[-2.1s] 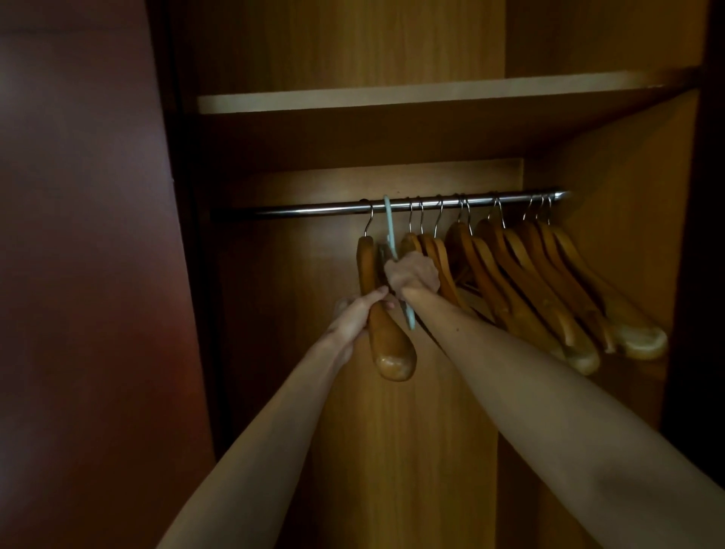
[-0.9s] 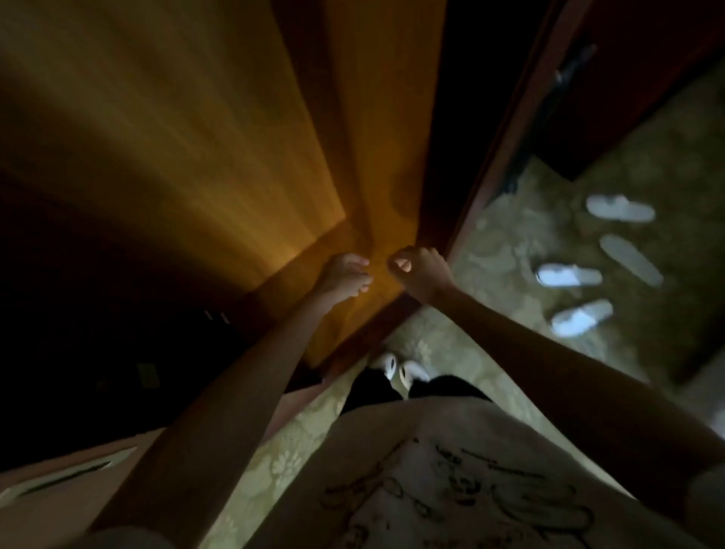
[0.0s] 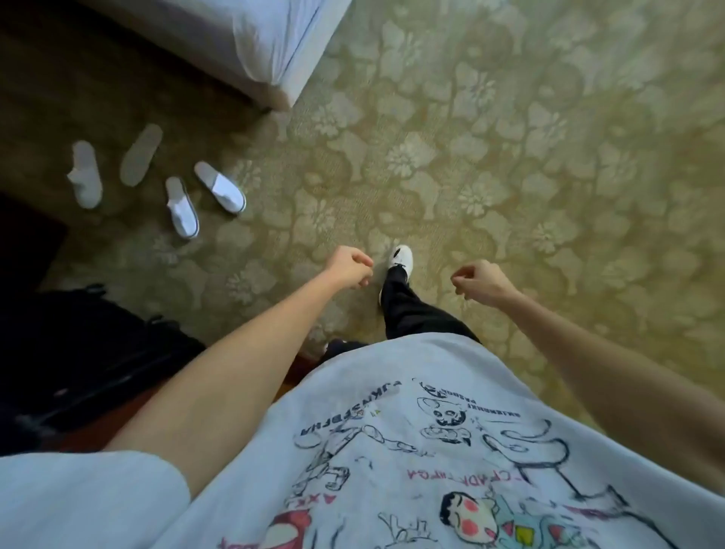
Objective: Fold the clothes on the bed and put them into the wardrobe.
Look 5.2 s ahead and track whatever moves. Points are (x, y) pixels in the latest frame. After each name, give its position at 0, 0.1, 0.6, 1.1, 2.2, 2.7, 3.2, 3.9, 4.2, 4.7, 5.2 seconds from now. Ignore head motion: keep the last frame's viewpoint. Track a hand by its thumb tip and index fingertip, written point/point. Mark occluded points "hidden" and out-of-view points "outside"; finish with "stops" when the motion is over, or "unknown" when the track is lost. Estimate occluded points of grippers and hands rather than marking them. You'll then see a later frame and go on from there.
left hand: (368, 274)/(371, 270) (386, 243)/(390, 240) (380, 100)/(387, 103) outside outside outside outside outside outside outside outside
right hand: (457, 280)/(453, 286) (488, 267)/(483, 273) (471, 43)/(462, 53) outside outside outside outside outside outside outside outside

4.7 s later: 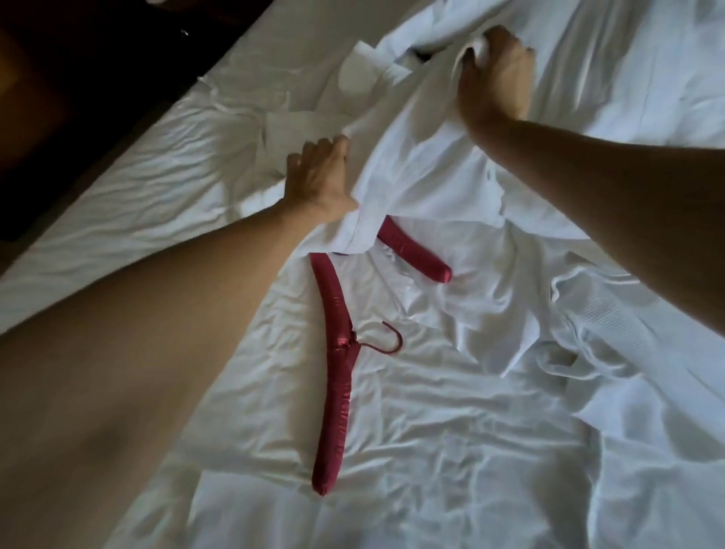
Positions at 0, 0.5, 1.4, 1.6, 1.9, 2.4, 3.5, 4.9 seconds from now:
red padded satin hanger: (341, 357) (341, 357) (339, 346) (340, 345) (339, 343) (337, 344) (327, 421) outside
red padded satin hanger: (410, 249) hidden hidden hidden hidden hidden (429, 476) outside
white bathrobe with red logo: (397, 153) (364, 194) (364, 199) (364, 204) (363, 201) (361, 199) (386, 292) (386, 292)
left hand: (353, 203)/(341, 150) (358, 265)/(345, 238) (361, 364)/(343, 360) (361, 365)/(348, 370) (363, 365)/(348, 371) (354, 362)/(344, 374) (344, 437)/(322, 436) outside
right hand: (477, 42)/(482, 39) (439, 227)/(445, 216) (400, 293)/(406, 265) (407, 313)/(412, 285) (396, 271)/(419, 234) (401, 269)/(407, 254) (418, 472)/(440, 439) outside

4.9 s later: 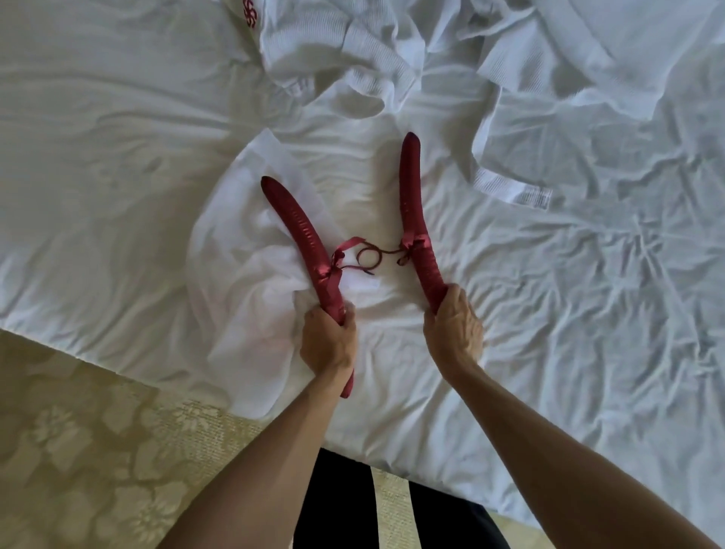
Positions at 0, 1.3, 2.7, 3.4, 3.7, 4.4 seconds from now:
red padded satin hanger: (325, 277) (287, 236) hidden hidden hidden hidden
red padded satin hanger: (417, 238) (429, 209) hidden hidden hidden hidden
left hand: (349, 295)/(338, 317) (302, 280)/(294, 283) unknown
right hand: (432, 308)/(444, 298) (475, 203)/(473, 197) unknown

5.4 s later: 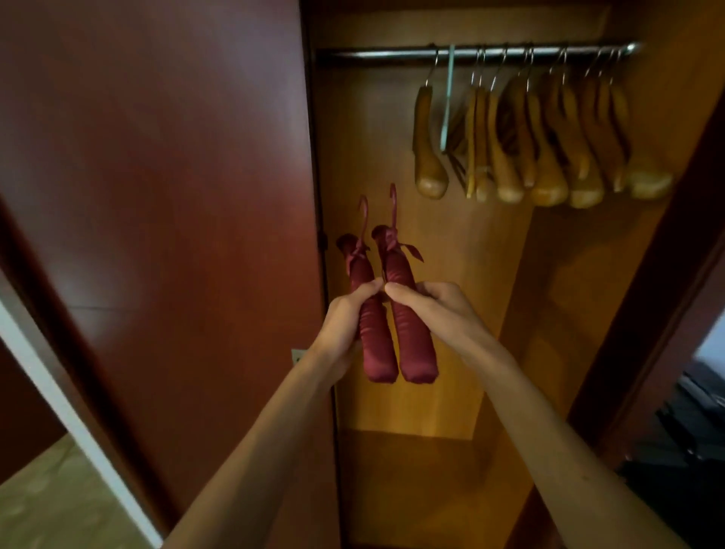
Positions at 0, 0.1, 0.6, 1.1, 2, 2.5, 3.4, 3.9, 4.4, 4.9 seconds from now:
red padded satin hanger: (367, 297) (362, 257) (375, 116) (392, 89) (394, 111) (398, 117) hidden hidden hidden hidden
red padded satin hanger: (401, 285) (394, 248) (401, 121) (413, 95) (425, 117) (416, 113) hidden hidden hidden hidden
left hand: (386, 278)/(395, 291) (377, 241)/(390, 250) (391, 107)/(401, 119) (404, 78)/(407, 94) (406, 101)/(409, 113) (397, 164)/(404, 182) (528, 522)/(525, 520) outside outside unknown
right hand: (386, 286)/(393, 305) (375, 243)/(381, 265) (389, 93)/(395, 110) (409, 70)/(411, 85) (416, 94)/(426, 107) (404, 167)/(418, 162) (533, 527)/(539, 540) outside outside unknown

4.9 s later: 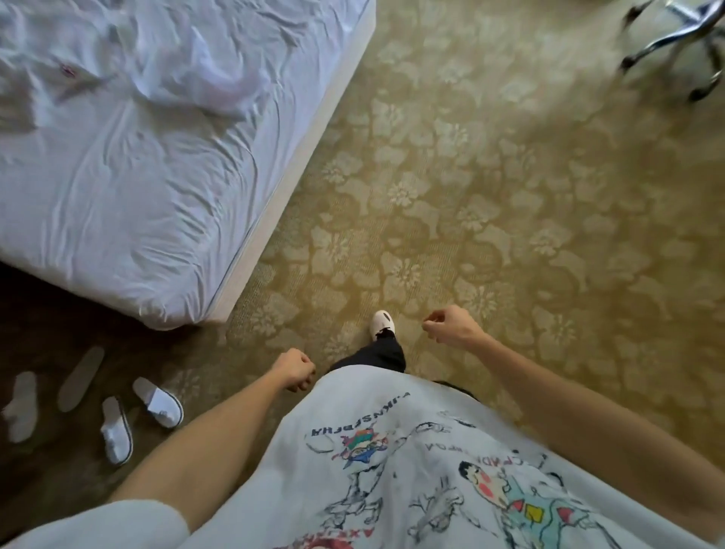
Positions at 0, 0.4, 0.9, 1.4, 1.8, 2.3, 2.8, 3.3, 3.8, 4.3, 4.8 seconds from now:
left hand: (308, 368)/(312, 379) (389, 192)/(389, 200) (360, 39)/(361, 47) (305, 4)/(310, 13) outside outside outside outside outside outside outside
right hand: (427, 326)/(426, 331) (492, 216)/(491, 225) (443, 44)/(446, 54) outside outside outside outside outside outside outside outside

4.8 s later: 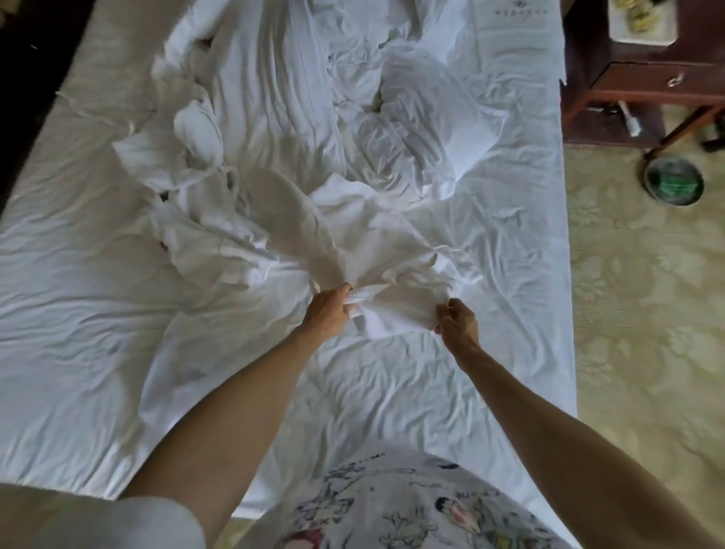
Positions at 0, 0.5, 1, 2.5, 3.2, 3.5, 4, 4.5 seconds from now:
white bathrobe with blue logo: (362, 260) (392, 408) (391, 395) (463, 101) (386, 335) (377, 343) (384, 331) (379, 343)
left hand: (348, 306)/(347, 295) (382, 476)/(365, 475) (391, 446)/(379, 421) (401, 30)/outside (334, 399)/(322, 377) (316, 368)/(313, 367) (358, 359)/(357, 356) (307, 375)/(307, 378)
right hand: (442, 308)/(438, 316) (485, 489)/(477, 494) (484, 436)/(491, 437) (590, 45)/(618, 95) (394, 397)/(407, 387) (391, 392)/(402, 382) (373, 323)/(382, 320) (420, 347)/(432, 357)

